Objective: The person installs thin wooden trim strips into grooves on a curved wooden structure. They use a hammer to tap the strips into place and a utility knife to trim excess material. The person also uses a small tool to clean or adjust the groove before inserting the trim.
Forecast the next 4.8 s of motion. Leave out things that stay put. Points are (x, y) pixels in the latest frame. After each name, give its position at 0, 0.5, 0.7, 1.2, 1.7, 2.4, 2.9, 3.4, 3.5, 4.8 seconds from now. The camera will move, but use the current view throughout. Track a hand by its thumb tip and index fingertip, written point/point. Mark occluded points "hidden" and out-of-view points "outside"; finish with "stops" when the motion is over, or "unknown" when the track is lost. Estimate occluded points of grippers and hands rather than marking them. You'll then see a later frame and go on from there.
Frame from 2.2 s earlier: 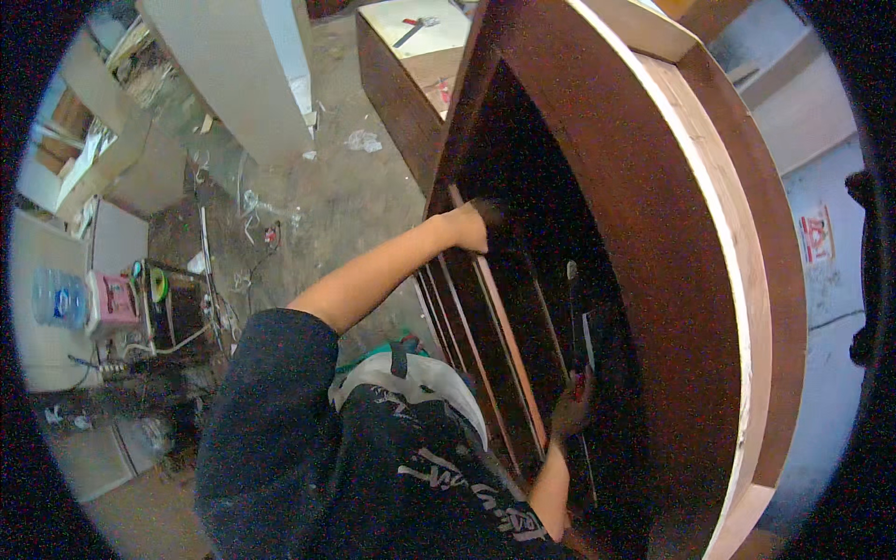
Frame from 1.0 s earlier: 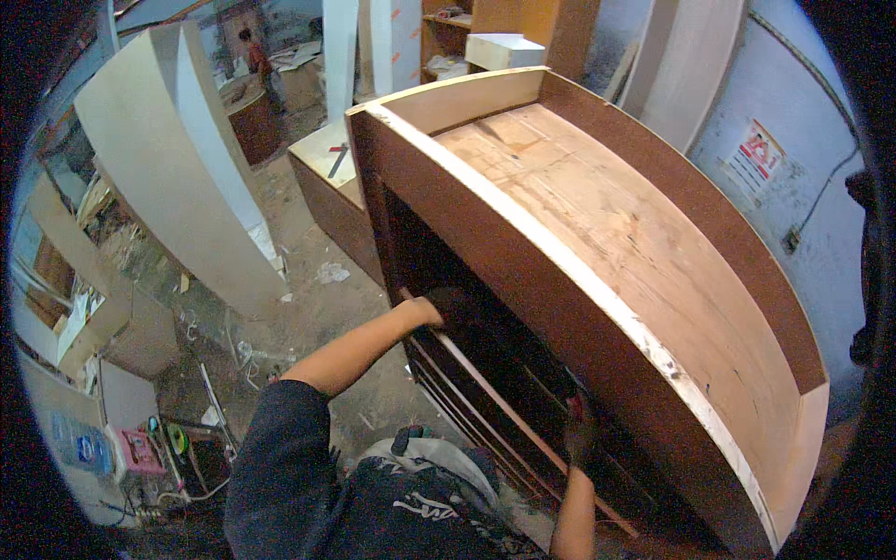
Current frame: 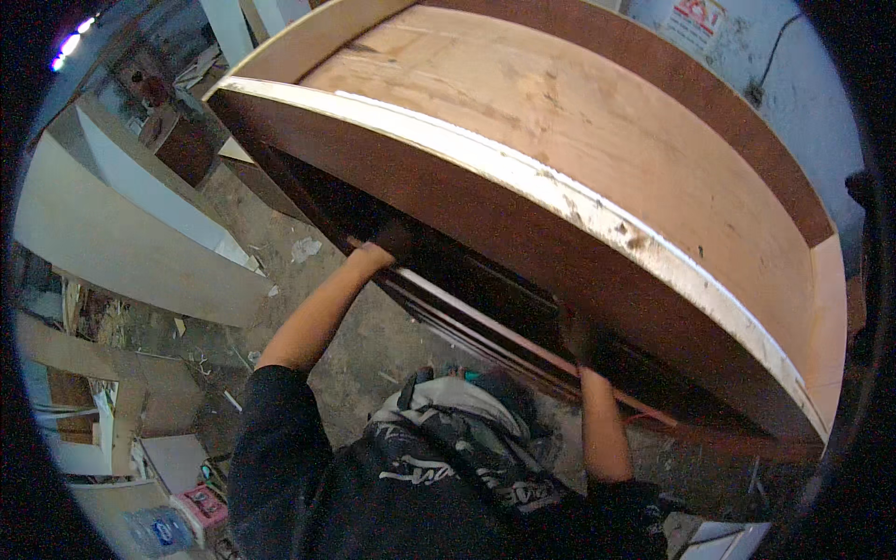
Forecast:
left hand: (415, 243)/(425, 226) (399, 235)/(408, 217) (404, 230)/(414, 212) (381, 234)/(389, 218) (371, 216)/(376, 204) (374, 227)/(378, 216) (370, 250)/(358, 242) (390, 233)/(383, 218) (394, 231)/(385, 216) (421, 264)/(405, 252)
right hand: (563, 300)/(570, 291) (560, 307)/(574, 294) (560, 307)/(574, 293) (564, 304)/(579, 290) (563, 308)/(578, 292) (565, 313)/(582, 297) (567, 311)/(583, 295) (566, 311)/(581, 297) (566, 310)/(579, 298) (483, 257)/(479, 244)

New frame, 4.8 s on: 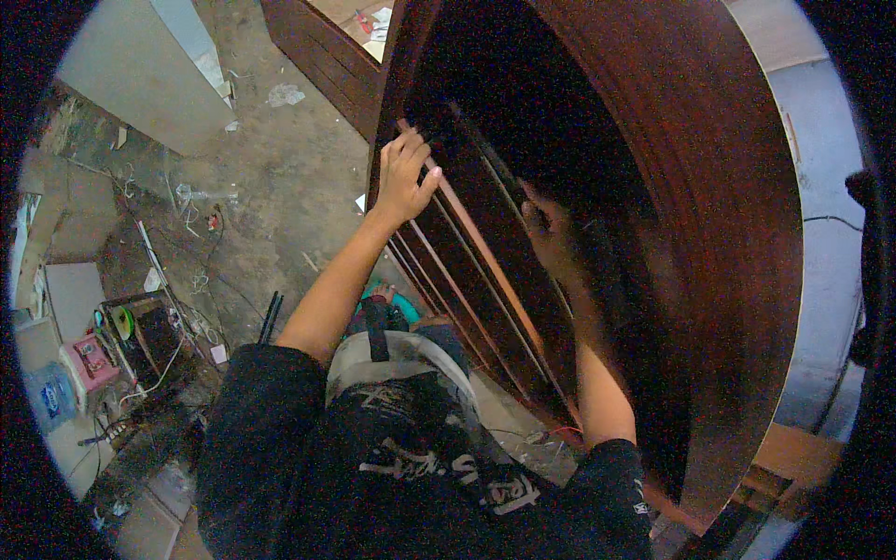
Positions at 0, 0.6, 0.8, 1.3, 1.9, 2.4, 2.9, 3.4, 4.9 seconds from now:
red utility knife: (521, 193) (522, 199) (528, 210) (537, 209) (552, 210) (561, 232) (531, 204) (545, 208) (544, 217)
left hand: (440, 172)/(428, 148) (452, 201)/(442, 176) (456, 207)/(447, 180) (455, 186)/(444, 160) (462, 203)/(455, 147) (457, 180)/(470, 161) (422, 172)/(430, 154) (443, 172)/(482, 139) (420, 197)/(423, 185)
right hand: (525, 205)/(522, 187) (535, 224)/(527, 186) (536, 235)/(529, 196) (541, 237)/(537, 202) (561, 245)/(556, 207) (569, 272)/(561, 226) (547, 236)/(537, 194) (553, 230)/(545, 197) (561, 262)/(549, 206)

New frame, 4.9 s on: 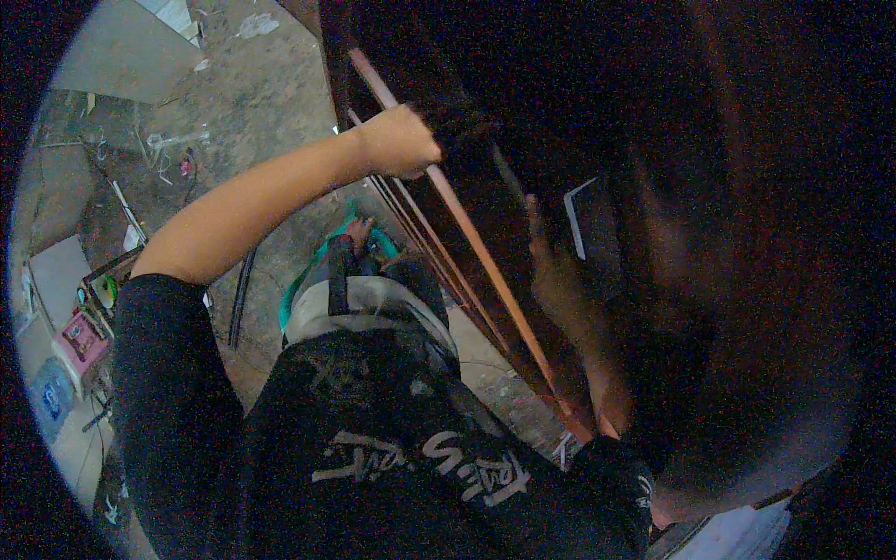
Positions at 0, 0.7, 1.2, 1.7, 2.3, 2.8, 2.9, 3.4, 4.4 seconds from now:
red utility knife: (528, 207) (499, 184) (514, 178) (502, 191) (516, 205) (507, 213) (504, 207) (529, 245) (554, 272)
left hand: (408, 164)/(413, 152) (398, 144)/(401, 131) (400, 131)/(408, 122) (396, 135)/(409, 127) (407, 152)/(436, 143) (397, 157)/(411, 151) (389, 156)/(404, 149) (405, 198)/(424, 147) (458, 149)/(462, 145)
right hand: (536, 251)/(534, 199) (499, 227)/(505, 177) (527, 220)/(520, 174) (513, 222)/(509, 178) (526, 240)/(520, 204) (525, 260)/(517, 212) (525, 260)/(514, 211) (523, 253)/(540, 226) (545, 269)/(564, 261)

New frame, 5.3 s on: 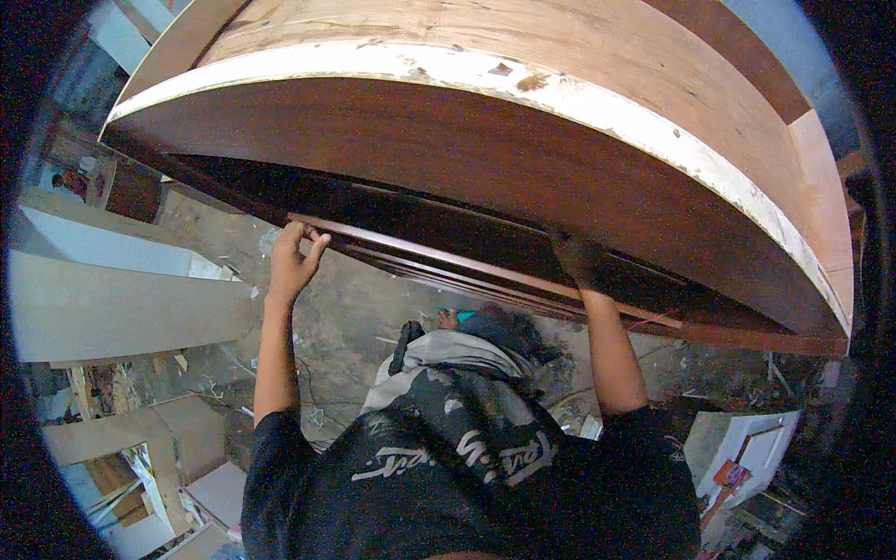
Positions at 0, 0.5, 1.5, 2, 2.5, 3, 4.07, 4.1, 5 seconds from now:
left hand: (328, 235)/(320, 231) (362, 220)/(356, 196) (361, 197)/(365, 178) (292, 251)/(290, 236) (334, 213)/(329, 197) (325, 184)/(328, 170) (315, 243)/(310, 228) (321, 235)/(313, 220) (345, 216)/(341, 191)

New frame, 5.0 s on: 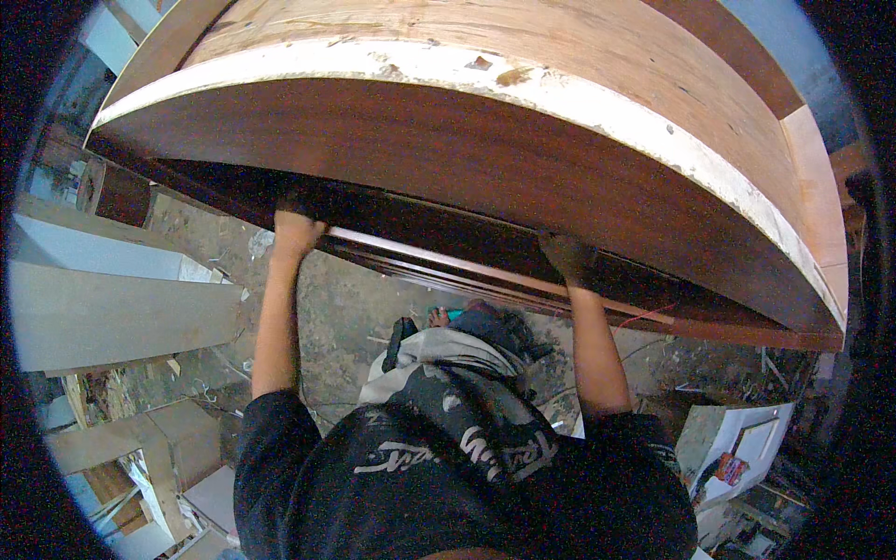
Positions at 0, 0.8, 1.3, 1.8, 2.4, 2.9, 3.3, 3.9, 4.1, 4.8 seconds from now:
red utility knife: (550, 238) (548, 232) (552, 234) (552, 232) (552, 238) (552, 225) (560, 230) (561, 231) (560, 230) (571, 232)
left hand: (326, 219)/(321, 193) (417, 237)/(410, 212) (426, 232)/(413, 210) (409, 221)/(400, 207) (331, 228)/(329, 207) (357, 252)/(349, 228) (392, 227)/(391, 202) (391, 219)/(382, 200) (394, 213)/(383, 198) (404, 213)/(392, 197)

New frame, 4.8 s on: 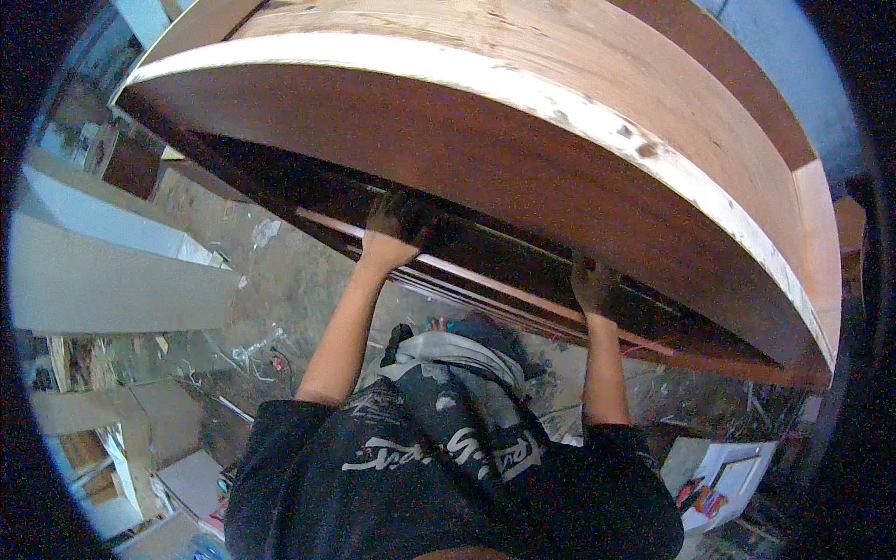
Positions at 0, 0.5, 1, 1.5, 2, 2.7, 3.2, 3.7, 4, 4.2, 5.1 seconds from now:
red utility knife: (587, 262) (512, 236) (519, 239) (524, 246) (539, 272) (517, 276) (532, 266) (543, 270) (554, 280) (553, 287) (555, 289)
left hand: (429, 225)/(418, 208) (439, 259)/(403, 195) (440, 282)/(423, 237) (445, 283)/(433, 237) (443, 310)/(434, 248) (428, 301)/(432, 279) (448, 299)/(460, 259) (457, 295)/(450, 281) (461, 309)/(458, 299) (466, 311)/(464, 301) (467, 318)/(465, 310)
right hand: (573, 256)/(584, 248) (528, 244)/(519, 228) (527, 245)/(525, 228) (529, 259)/(535, 245) (547, 287)/(550, 274) (526, 287)/(524, 272) (541, 277)/(540, 264) (555, 279)/(554, 267) (562, 288)/(561, 276) (562, 296)/(563, 282) (565, 298)/(561, 290)

